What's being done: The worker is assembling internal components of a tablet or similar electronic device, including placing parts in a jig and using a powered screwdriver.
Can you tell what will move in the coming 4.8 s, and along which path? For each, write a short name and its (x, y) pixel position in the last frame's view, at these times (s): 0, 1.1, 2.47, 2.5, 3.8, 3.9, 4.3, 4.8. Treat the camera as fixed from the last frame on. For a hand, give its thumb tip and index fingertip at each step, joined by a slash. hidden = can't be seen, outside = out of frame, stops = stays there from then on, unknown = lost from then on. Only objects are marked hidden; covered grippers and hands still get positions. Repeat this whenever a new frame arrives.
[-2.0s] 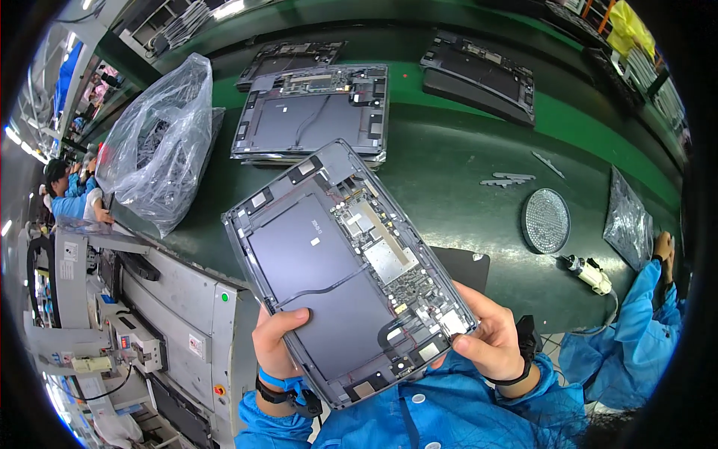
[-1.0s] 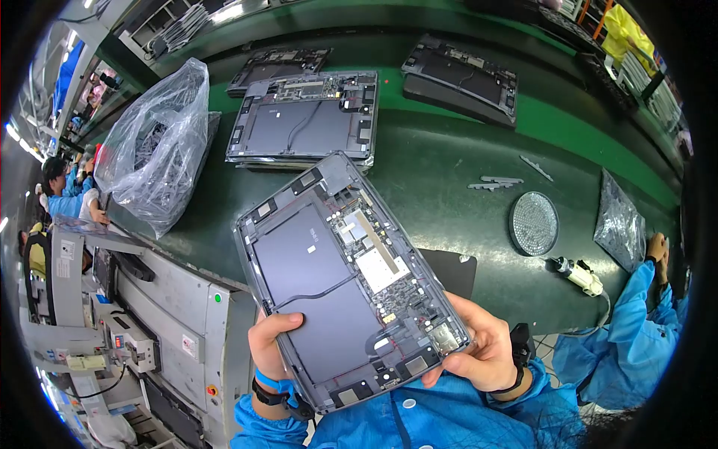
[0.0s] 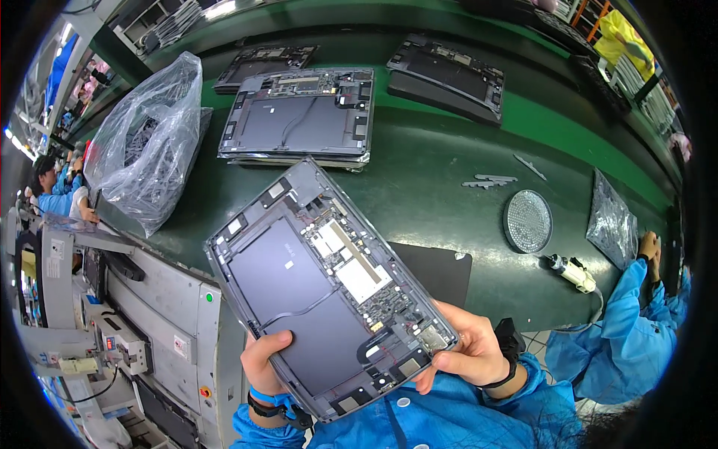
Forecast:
open tablet chassis: (329, 288) (309, 285) (304, 294) (305, 293) (376, 308) (378, 301) (385, 287) (382, 251)
black foam sheet: (435, 273) (435, 273) (435, 273) (435, 273) (445, 256) (446, 254) hidden hidden
left hand: (280, 334)/(282, 297) (281, 351)/(280, 311) (294, 375)/(281, 328) (294, 374)/(281, 328) (307, 340)/(307, 320) (317, 336)/(321, 323) (317, 317)/(318, 304) (318, 324)/(317, 296)
right hand: (433, 360)/(415, 301) (424, 373)/(404, 325) (425, 370)/(409, 330) (425, 370)/(408, 329) (474, 297)/(465, 286) (470, 280)/(463, 271) (470, 269)/(486, 256) (472, 275)/(481, 218)

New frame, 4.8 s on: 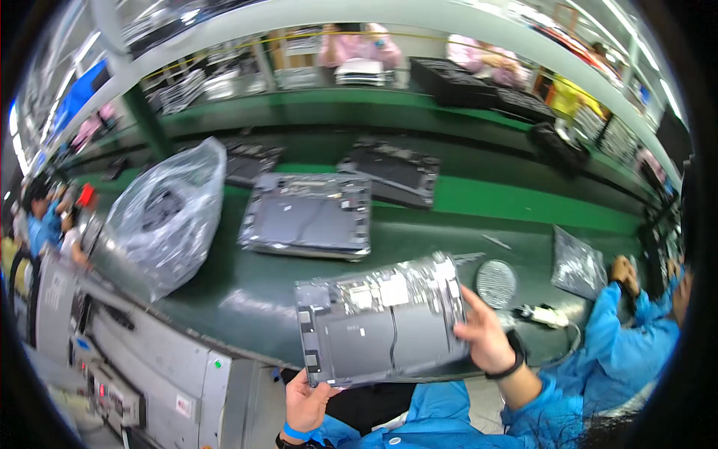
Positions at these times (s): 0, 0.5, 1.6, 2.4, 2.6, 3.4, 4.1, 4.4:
open tablet chassis: (381, 320) (513, 190) (515, 184) (515, 184) (515, 184) (515, 184) (515, 184) hidden
open tablet chassis: (307, 212) (307, 212) (309, 216) (309, 359) (319, 375) (312, 399) (261, 432) outside
left hand: (330, 382)/(328, 360) (326, 360)/(323, 347) (256, 241)/(238, 228) (268, 378)/(256, 359) (282, 391)/(265, 371) (262, 410)/(267, 388) (226, 438)/(225, 421) outside/(223, 438)
right hand: (455, 329)/(457, 287) (550, 200)/(548, 196) (361, 231)/(371, 241) (386, 318)/(376, 303) (379, 373)/(362, 365) (372, 365)/(358, 363) (443, 293)/(432, 258) (216, 427)/(186, 410)

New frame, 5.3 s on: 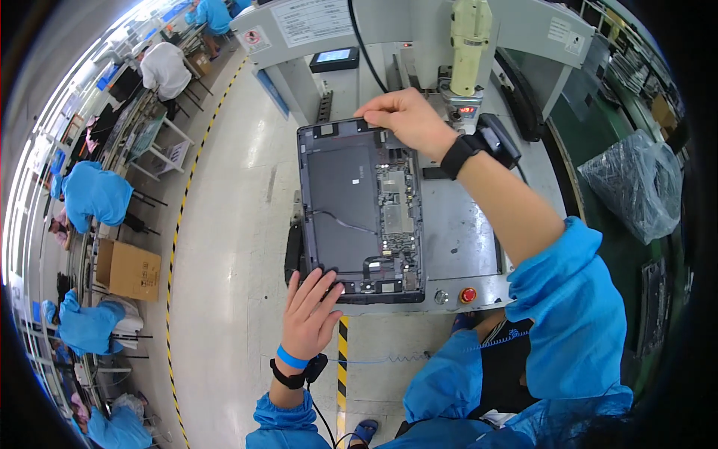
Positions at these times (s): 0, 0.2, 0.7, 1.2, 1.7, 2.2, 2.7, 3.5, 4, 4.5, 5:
open tablet chassis: (359, 209) (363, 208) (361, 216) (355, 222) (355, 223) (363, 223) (380, 212) (414, 243) stops
left hand: (339, 310)/(343, 287) (332, 306)/(336, 289) (330, 314)/(326, 290) (350, 307)/(350, 289) (371, 310)/(362, 292) (356, 197)/(335, 159) (332, 201)/(328, 167) unknown
right hand: (367, 117)/(359, 116) (365, 125)/(358, 124) (361, 169)/(369, 144) (372, 162)/(373, 145) (371, 179)/(374, 156) (373, 195)/(389, 157) (386, 240)/(393, 197) (530, 415)/(542, 389) (534, 389)/(528, 381) (529, 373)/(520, 370) (511, 381)/(507, 375)

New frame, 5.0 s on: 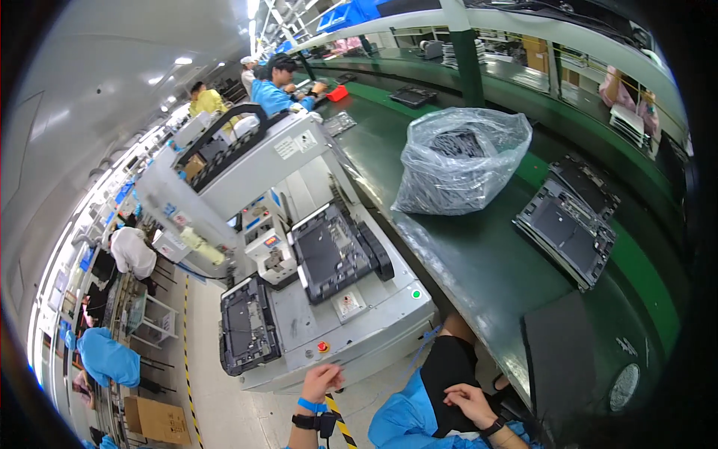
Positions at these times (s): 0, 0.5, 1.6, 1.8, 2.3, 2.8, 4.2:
open tablet chassis: (331, 251) (331, 251) (345, 287) (344, 287) (342, 286) (344, 271) (511, 369)
left hand: (334, 368)/(341, 371) (356, 253)/(364, 239) (355, 258)/(358, 250) (358, 258)/(361, 251) (358, 257)/(360, 248) (314, 247)/(310, 200) (512, 326)/(510, 306)
right hand: (450, 396)/(446, 393) (409, 375)/(409, 370) (377, 287)/(381, 278) (376, 287)/(380, 278) (375, 281)/(379, 275) (390, 285)/(382, 289) (563, 429)/(577, 401)

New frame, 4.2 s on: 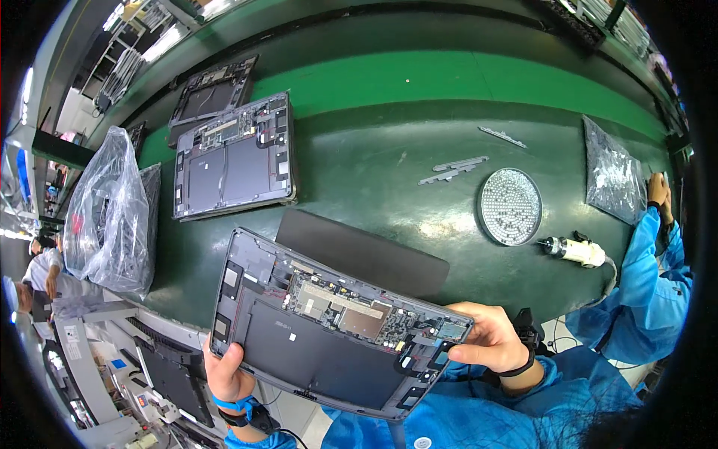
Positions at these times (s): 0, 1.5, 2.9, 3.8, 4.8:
open tablet chassis: (334, 323) (399, 318) stops
cream electric screwdriver: (574, 250) (622, 286) (510, 311) (491, 296) (529, 281)
left hand: (235, 346)/(232, 313) (323, 336)/(298, 302) (338, 346)/(336, 312) (339, 345)/(341, 311) (338, 342)/(340, 308)
right hand: (450, 357)/(435, 310) (669, 304)/(667, 281) (483, 331)/(484, 314) (459, 307)/(468, 296) (514, 303)/(482, 256)

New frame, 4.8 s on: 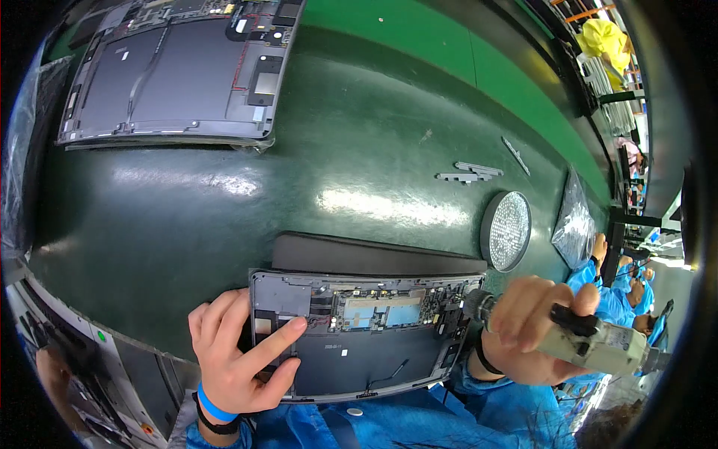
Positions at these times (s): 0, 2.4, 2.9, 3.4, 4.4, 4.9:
open tablet chassis: (361, 333) (358, 346) (347, 337) (344, 334) (353, 347) (342, 340)
cream electric screwdriver: (572, 335) hidden (499, 422) (492, 393) (512, 298) hidden
left hand: (292, 364)/(299, 323) (315, 349)/(319, 316) (302, 358)/(313, 323) (303, 358)/(316, 322) (327, 348)/(331, 322) (318, 338)/(320, 316)

